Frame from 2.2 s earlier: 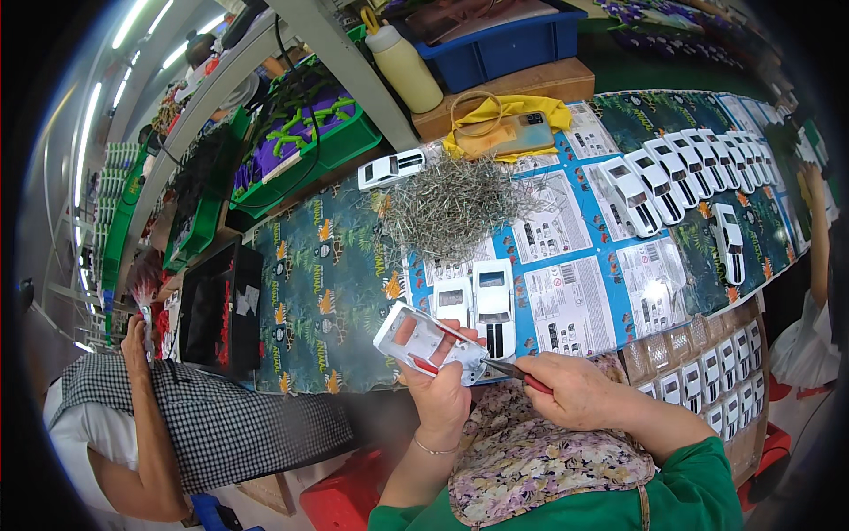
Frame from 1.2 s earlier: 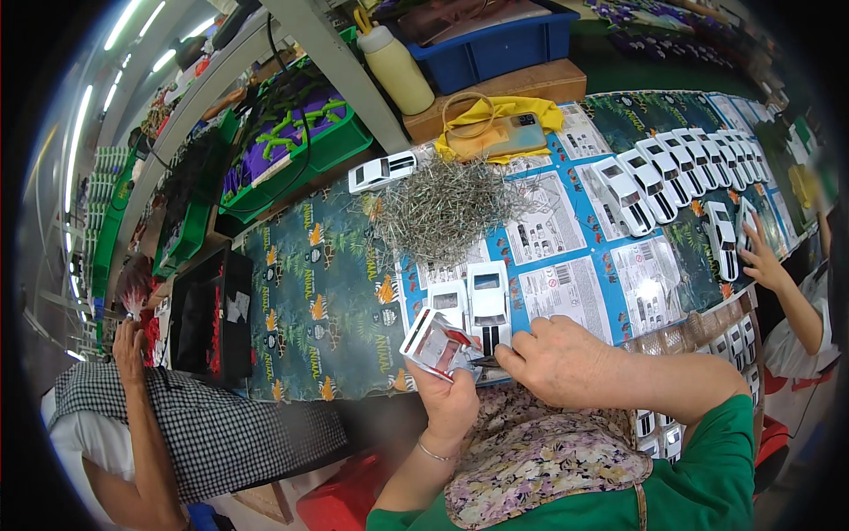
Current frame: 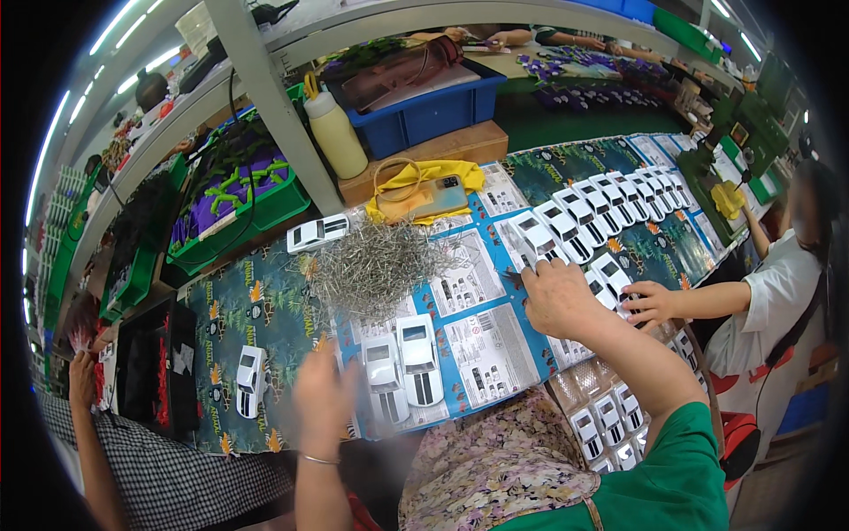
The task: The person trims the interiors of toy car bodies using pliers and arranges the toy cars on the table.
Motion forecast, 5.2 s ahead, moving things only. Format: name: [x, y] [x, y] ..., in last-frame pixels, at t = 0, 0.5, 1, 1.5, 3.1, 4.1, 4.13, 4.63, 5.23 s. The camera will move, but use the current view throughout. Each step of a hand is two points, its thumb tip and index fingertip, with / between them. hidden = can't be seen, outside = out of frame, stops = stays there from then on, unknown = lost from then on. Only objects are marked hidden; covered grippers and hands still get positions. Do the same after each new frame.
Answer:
red-handled pliers: [519, 280] [502, 316] [452, 380] [454, 390] [445, 413] [428, 409] [428, 409] [451, 387] [487, 271]
white toy car body: [385, 378] [331, 374] [360, 396] [361, 415] [354, 396] [379, 397] [380, 397] [312, 383] [248, 396]
left hand: [354, 371]/[332, 340] [317, 368]/[340, 336] [379, 393]/[381, 350] [374, 433]/[374, 370] [375, 416]/[337, 368] [402, 421]/[364, 382] [403, 422]/[365, 382] [336, 407]/[297, 372] [430, 375]/[405, 336]
right hand: [533, 301]/[535, 285] [531, 328]/[516, 312] [481, 391]/[465, 372] [469, 406]/[454, 396] [461, 429]/[442, 411] [463, 420]/[452, 403] [463, 419]/[452, 403] [468, 398]/[456, 382] [506, 287]/[504, 274]

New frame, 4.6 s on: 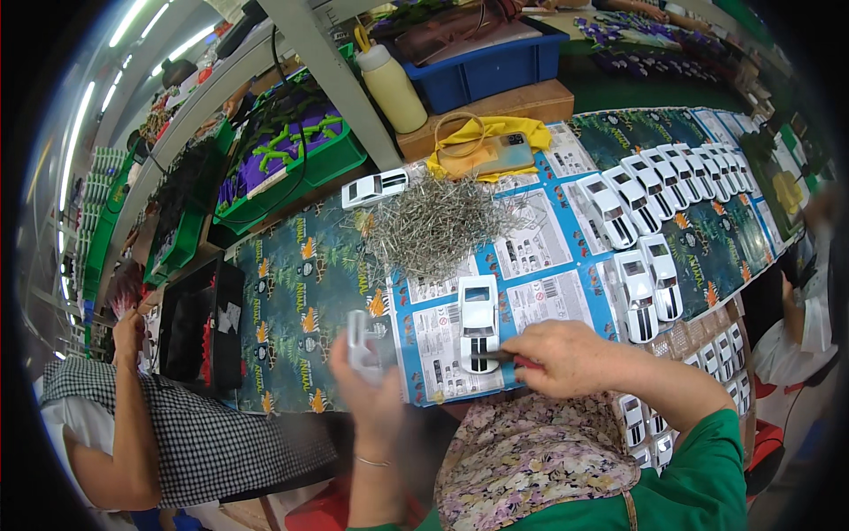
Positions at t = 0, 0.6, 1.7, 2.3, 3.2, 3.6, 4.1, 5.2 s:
red-handled pliers: [509, 357] [554, 236] [536, 327] [513, 363] [497, 387] [498, 390] [498, 389] [476, 369]
white toy car body: [363, 345] [295, 357] [295, 357] [295, 357] [295, 357] [295, 357] [295, 357] hidden
white toy car body: [479, 323] [479, 314] [460, 341] [430, 371] [408, 362] [407, 367] [412, 363] [423, 354]
left hand: [387, 371]/[348, 332] [488, 342]/[466, 299] [454, 346]/[466, 309] [437, 397]/[423, 336] [389, 377]/[389, 329] [399, 391]/[387, 336] [442, 385]/[393, 335] [446, 378]/[409, 331]
right hand: [526, 371]/[515, 352] [573, 255]/[571, 241] [573, 336]/[558, 320] [524, 383]/[515, 368] [513, 403]/[498, 387] [514, 404]/[500, 390] [515, 404]/[503, 392] [506, 383]/[489, 364]

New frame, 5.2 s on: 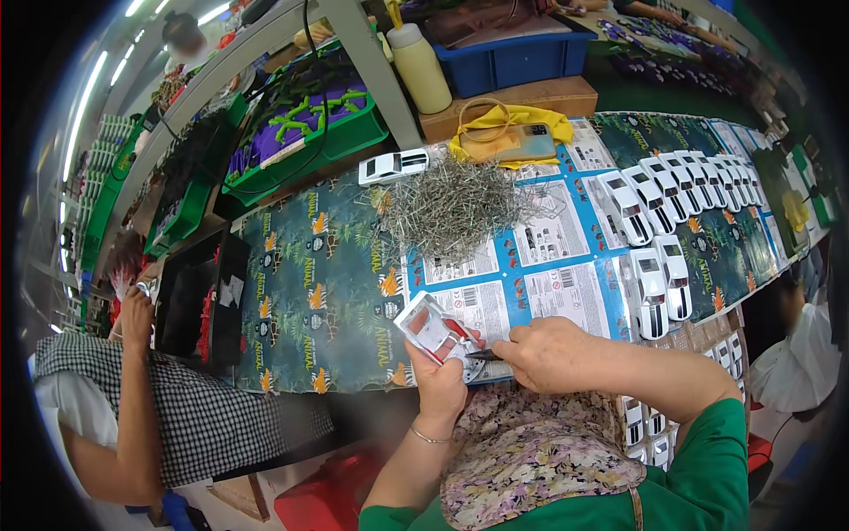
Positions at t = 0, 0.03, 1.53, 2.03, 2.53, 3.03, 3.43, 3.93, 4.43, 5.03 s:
red-handled pliers: [491, 354] [491, 354] [550, 272] [581, 202] [586, 303] [569, 284] [570, 269] [553, 282] [539, 293] [556, 283]
white toy car body: [439, 336] [439, 336] [297, 321] stops
white toy car body: [649, 292] [649, 292] [649, 292] [457, 317] [413, 330] [393, 340] [422, 338] [481, 290] [504, 298] [465, 287]
white toy car body: [674, 276] [674, 276] [674, 276] [502, 315] [455, 332] stops
left hand: [459, 362]/[426, 312] [459, 362]/[426, 312] [490, 379]/[480, 338] [522, 355]/[524, 322] [450, 347]/[452, 324] [382, 333]/[378, 307] [425, 350]/[427, 302] [485, 300]/[474, 258] [505, 335]/[496, 275] [427, 300]/[446, 253]
right hand: [520, 370]/[505, 350] [519, 369]/[505, 350] [558, 295]/[556, 283] [596, 214]/[595, 207] [598, 314]/[599, 306] [592, 301]/[589, 288] [580, 283]/[581, 273] [560, 296]/[557, 288] [549, 308]/[540, 304] [560, 306]/[561, 287]

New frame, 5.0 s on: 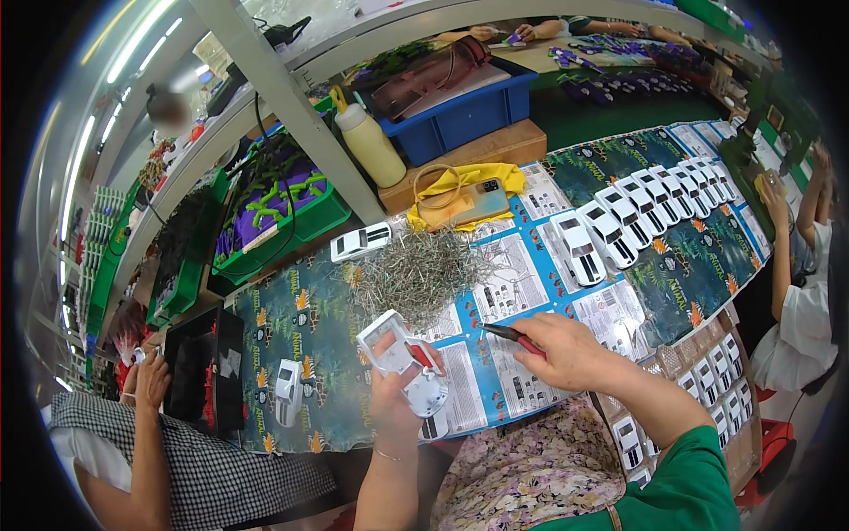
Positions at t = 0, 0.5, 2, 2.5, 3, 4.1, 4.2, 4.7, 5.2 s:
red-handled pliers: [515, 336] [514, 330] [481, 404] [470, 417] [472, 415] [475, 422] [474, 425] [477, 429] [475, 422]
white toy car body: [403, 364] [395, 375] [380, 402] [372, 413] [374, 409] [384, 410] [379, 411] [375, 424] [375, 416]
left hand: [387, 371]/[404, 326] [362, 372]/[401, 339] [361, 424]/[360, 370] [350, 438]/[351, 382] [351, 433]/[358, 377] [422, 430]/[372, 378] [421, 430]/[367, 381] [421, 451]/[358, 393] [415, 449]/[372, 391]
right hand: [521, 358]/[521, 339] [532, 346]/[529, 328] [492, 422]/[480, 402] [483, 431]/[469, 413] [484, 432]/[472, 413] [493, 433]/[478, 419] [492, 437]/[476, 423] [494, 439]/[475, 424] [492, 427]/[473, 416]

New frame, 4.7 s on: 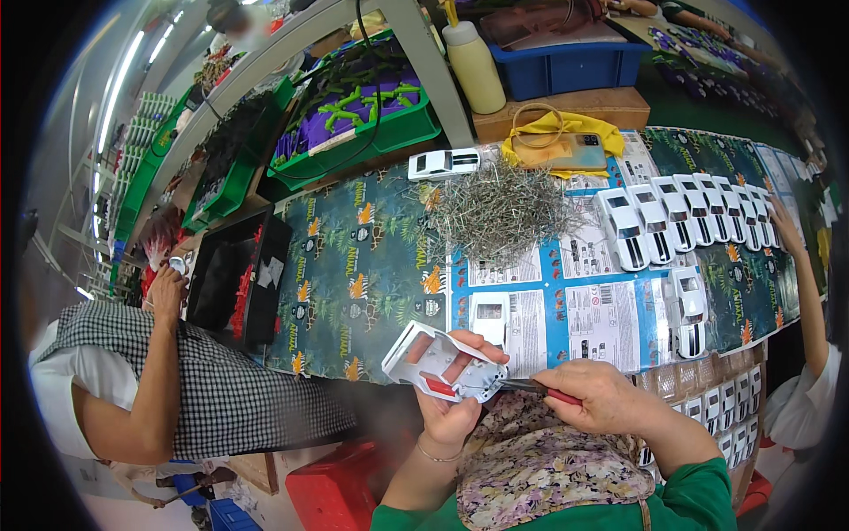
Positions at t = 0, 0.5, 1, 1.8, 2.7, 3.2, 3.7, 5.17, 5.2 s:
red-handled pliers: [536, 388] [537, 380] [521, 370] [495, 349] [617, 289] [593, 290] [540, 333] [517, 367] [513, 368]
white toy car body: [444, 364] [448, 353] [447, 347] [437, 339] [315, 322] stops
white toy car body: [490, 328] [490, 328] [490, 328] [490, 328] [490, 328] [478, 333] [472, 321] [403, 336] [402, 337]
left hand: [477, 400]/[427, 325] [471, 398]/[442, 326] [472, 372]/[432, 320] [473, 364]/[437, 319] [368, 318]/[341, 294] [488, 337]/[473, 293] [482, 328]/[487, 288] [391, 351]/[391, 305] [389, 351]/[389, 306]
right hand: [550, 401]/[536, 382] [553, 389]/[538, 373] [534, 387]/[525, 365] [532, 373]/[516, 349] [632, 314]/[635, 298] [617, 309]/[613, 298] [578, 353]/[559, 329] [527, 384]/[513, 366] [524, 387]/[511, 368]

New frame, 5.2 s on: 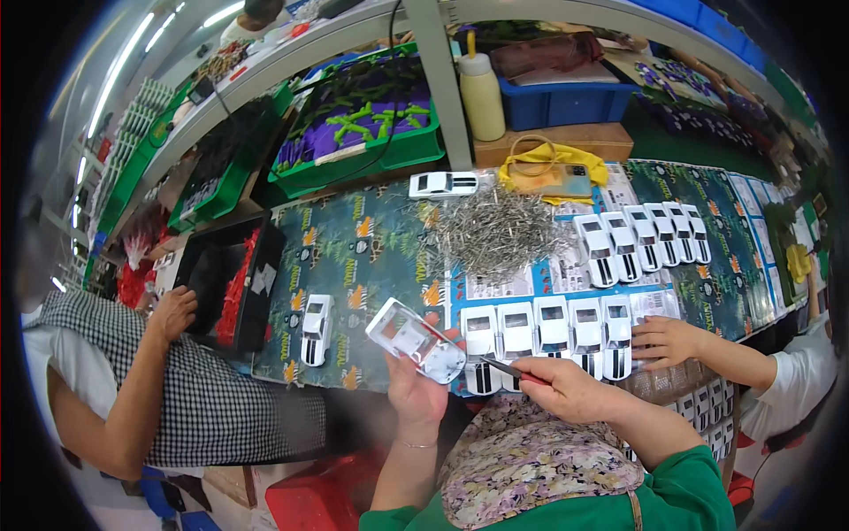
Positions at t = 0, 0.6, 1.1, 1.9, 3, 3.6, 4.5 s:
red-handled pliers: [512, 372] [499, 382] [504, 380] [491, 371] [492, 373] [557, 352] [580, 333]
white toy car body: [415, 341] [418, 359] [418, 356] [434, 353] [455, 347] [359, 313] [300, 330]
left hand: [397, 357]/[392, 315] [394, 385]/[394, 330] [400, 378]/[392, 328] [457, 377]/[416, 329] [469, 379]/[445, 331] [373, 341]/[341, 312] [473, 322]/[463, 313]
right hand: [524, 388]/[509, 372] [509, 398]/[502, 388] [513, 396]/[505, 386] [511, 394]/[504, 371] [525, 388]/[508, 367] [572, 373]/[548, 348] [594, 354]/[576, 339]

